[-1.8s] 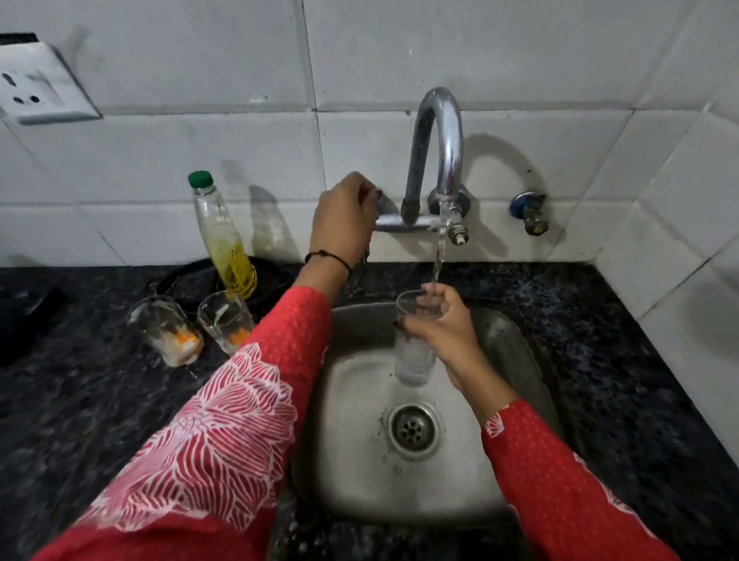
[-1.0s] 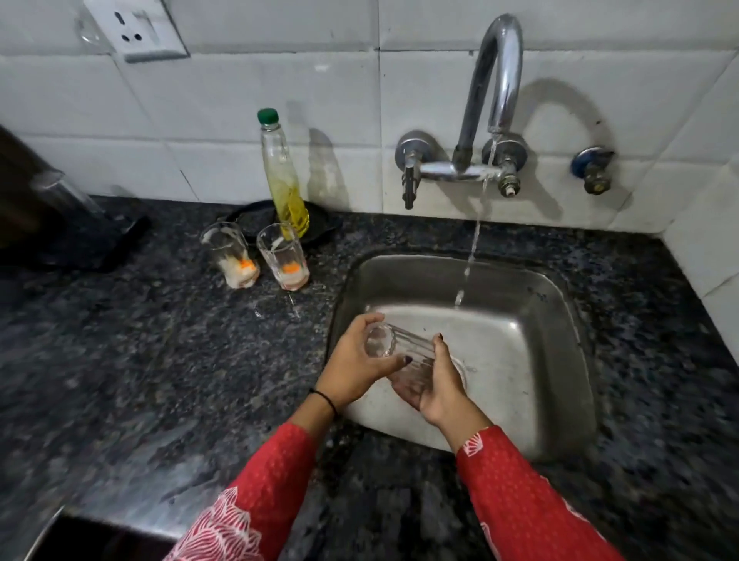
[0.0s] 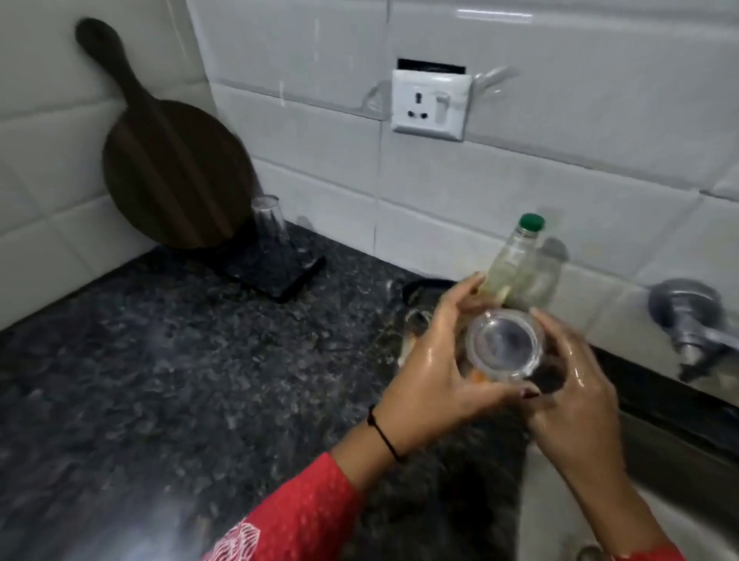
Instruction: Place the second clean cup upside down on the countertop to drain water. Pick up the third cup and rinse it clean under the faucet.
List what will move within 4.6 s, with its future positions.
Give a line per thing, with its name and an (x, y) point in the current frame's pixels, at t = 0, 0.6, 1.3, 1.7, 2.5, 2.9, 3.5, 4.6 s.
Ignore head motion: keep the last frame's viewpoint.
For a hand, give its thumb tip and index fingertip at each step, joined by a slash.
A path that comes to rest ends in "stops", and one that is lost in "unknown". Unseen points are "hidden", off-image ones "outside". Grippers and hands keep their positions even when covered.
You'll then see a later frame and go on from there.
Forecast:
clear drinking glass: (505, 347) (250, 223) (247, 237) (249, 241) (249, 241) (249, 241) hidden hidden
clear drinking glass: (487, 368) (487, 368) (487, 368) (487, 368) (561, 394) outside (726, 523) (667, 489)
chrome faucet handle: (700, 363) (700, 363) (700, 363) (700, 363) (700, 363) (701, 369) (664, 357) (664, 357)
left hand: (520, 386)/(476, 275) (248, 214)/(241, 191) (243, 231)/(228, 209) (300, 241)/(302, 225) (552, 407)/(552, 361) outside/(722, 387) (689, 480)/(730, 540) (668, 452)/(681, 477)
right hand: (500, 374)/(530, 314) (234, 246)/(258, 223) (243, 259)/(258, 234) (349, 263)/(353, 245) (539, 399)/(591, 379) outside outside (675, 512)/(654, 488)

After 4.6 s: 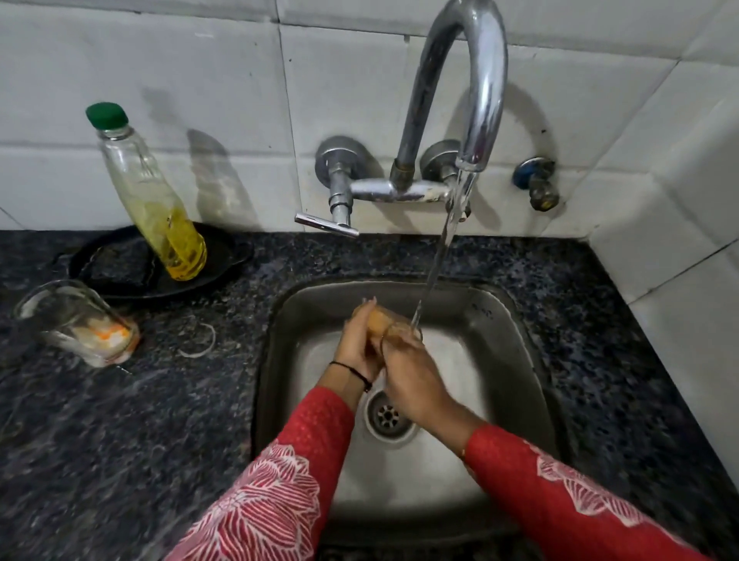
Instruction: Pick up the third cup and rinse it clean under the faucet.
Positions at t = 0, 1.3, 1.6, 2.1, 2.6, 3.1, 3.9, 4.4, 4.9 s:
clear drinking glass: (390, 330) (396, 334) (395, 336) (399, 334) (384, 332) (389, 330) (402, 332) (399, 329) (420, 360)
left hand: (379, 302)/(390, 318) (391, 309)/(404, 327) (396, 315)/(405, 331) (391, 310)/(413, 327) (374, 300)/(403, 327) (370, 301)/(407, 325) (382, 302)/(408, 320) (378, 298)/(411, 320) (418, 316)/(435, 327)
right hand: (384, 351)/(374, 338) (376, 358)/(367, 347) (387, 349)/(378, 353) (385, 342)/(371, 345) (391, 355)/(378, 342) (381, 343)/(366, 335) unknown

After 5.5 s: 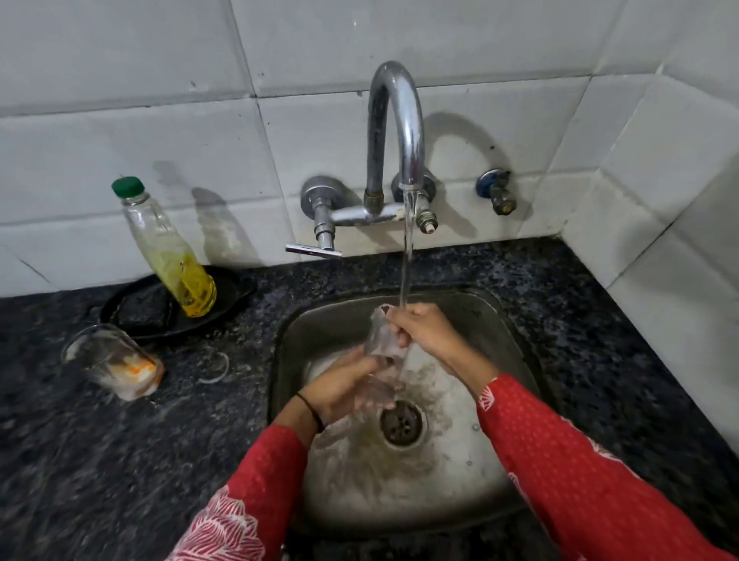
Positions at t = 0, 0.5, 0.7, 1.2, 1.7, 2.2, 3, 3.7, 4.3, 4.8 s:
clear drinking glass: (385, 353) (400, 349) (397, 348) (391, 346) (397, 350) (393, 343) (401, 335) (415, 348) (378, 340) (392, 349)
left hand: (402, 367)/(403, 345) (426, 374)/(392, 322) (414, 341)/(421, 336) (403, 323)/(419, 328) (421, 368)/(401, 339) (416, 371)/(393, 335) (417, 369)/(397, 322) (410, 325)/(416, 312) (396, 380)/(376, 326) (322, 241)/(307, 244)
right hand: (386, 308)/(391, 329) (379, 316)/(390, 329) (385, 296)/(386, 310) (387, 289)/(388, 309) (385, 322)/(392, 337) (382, 316)/(384, 333) (384, 342)/(395, 299) (434, 322)/(410, 336) (367, 327)/(383, 305) (371, 332)/(392, 307)

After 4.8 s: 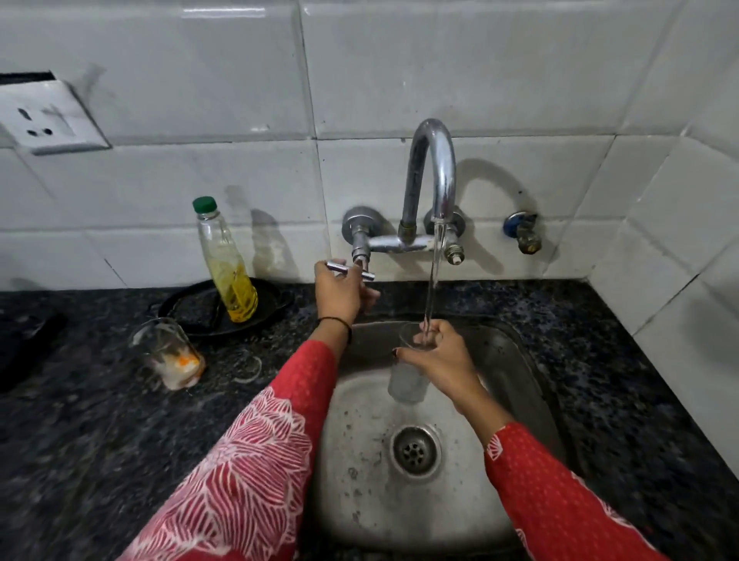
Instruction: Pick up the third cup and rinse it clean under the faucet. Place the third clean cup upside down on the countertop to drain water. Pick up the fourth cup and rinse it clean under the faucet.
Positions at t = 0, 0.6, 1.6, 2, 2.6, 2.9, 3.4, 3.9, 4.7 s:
clear drinking glass: (412, 368) (412, 417) (265, 424) outside outside outside (2, 307) stops
clear drinking glass: (169, 354) (169, 354) (169, 354) (169, 354) (169, 354) (169, 354) (169, 354) (170, 348) (425, 348)
chrome faucet handle: (350, 271) (358, 266) (358, 266) (358, 266) (358, 266) (358, 266) (358, 266) (358, 266) (364, 255)
left hand: (358, 263)/(345, 264) (398, 400)/(397, 396) (241, 466)/(221, 374) outside outside outside outside (125, 340)/(150, 329) (387, 248)/(372, 260)
right hand: (394, 349)/(415, 329) (412, 381)/(428, 379) (261, 466)/(272, 397) outside outside outside/(15, 298) (9, 311)/(42, 274) (135, 355)/(168, 329) (400, 356)/(429, 322)

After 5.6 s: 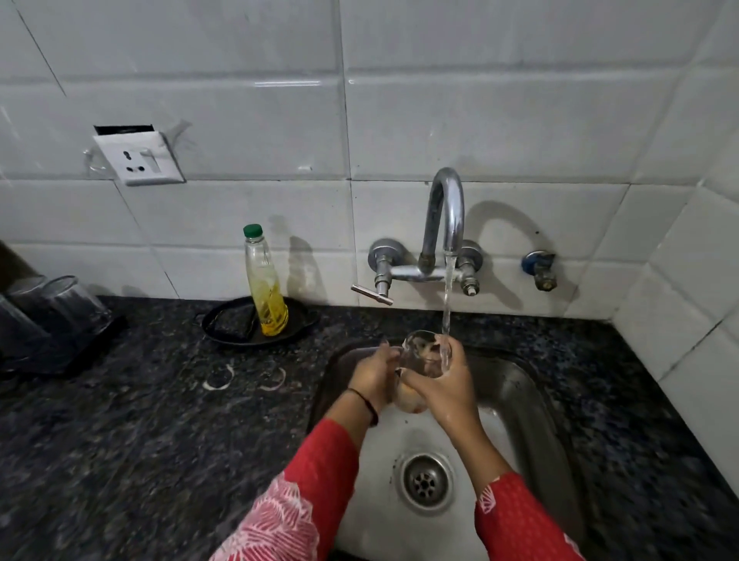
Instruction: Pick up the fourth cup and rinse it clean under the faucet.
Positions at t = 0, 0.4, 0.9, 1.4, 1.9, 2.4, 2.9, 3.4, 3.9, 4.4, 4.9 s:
clear drinking glass: (419, 369) (428, 396) (409, 383) (421, 374) (424, 383) (419, 383) (417, 384) (416, 383) (422, 391) (421, 391) (426, 387)
left hand: (388, 340)/(407, 355) (421, 384)/(444, 396) (410, 369)/(433, 381) (414, 350)/(428, 368) (417, 360)/(434, 378) (416, 362)/(431, 379) (413, 362)/(431, 378) (417, 362)/(426, 379) (416, 366)/(439, 385) (409, 363)/(436, 384) (404, 360)/(435, 375)
right hand: (400, 373)/(429, 337) (417, 403)/(418, 375) (416, 387)/(411, 375) (414, 384)/(404, 368) (417, 400)/(404, 385) (410, 400)/(398, 384) (407, 391)/(397, 376) (412, 407)/(397, 387) (413, 396)/(402, 391) (414, 393)/(408, 399) (417, 387)/(419, 374)

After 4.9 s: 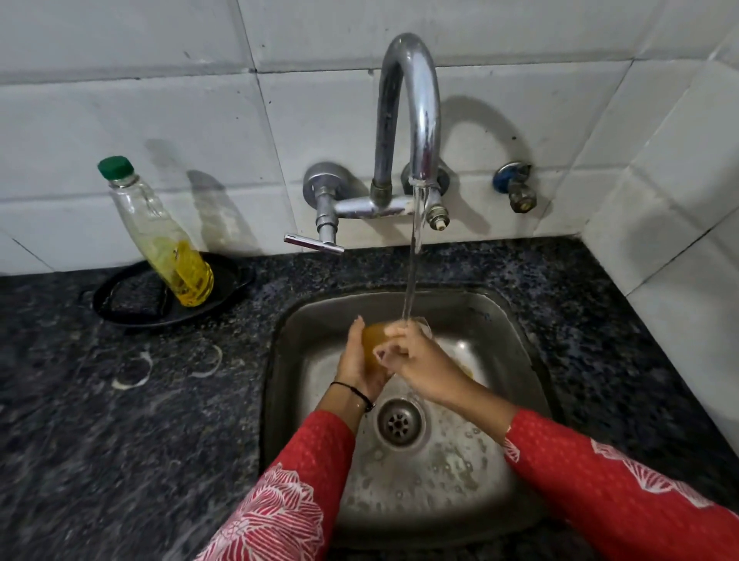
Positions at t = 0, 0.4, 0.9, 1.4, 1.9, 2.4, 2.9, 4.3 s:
clear drinking glass: (390, 342) (383, 343) (406, 352) (382, 351) (395, 354) (394, 342) (403, 352) (400, 350)
left hand: (362, 316)/(400, 328) (357, 332)/(392, 331) (405, 328)/(401, 316) (393, 368)/(392, 360) (414, 346)/(409, 339) (422, 339)/(399, 318) (426, 343)/(413, 316) (424, 359)/(418, 355)
right hand: (381, 349)/(381, 332) (388, 358)/(384, 354) (438, 343)/(406, 341) (388, 312)/(386, 314) (388, 307)/(392, 325) (379, 306)/(393, 322) (379, 302)/(391, 322) (384, 301)/(390, 320)

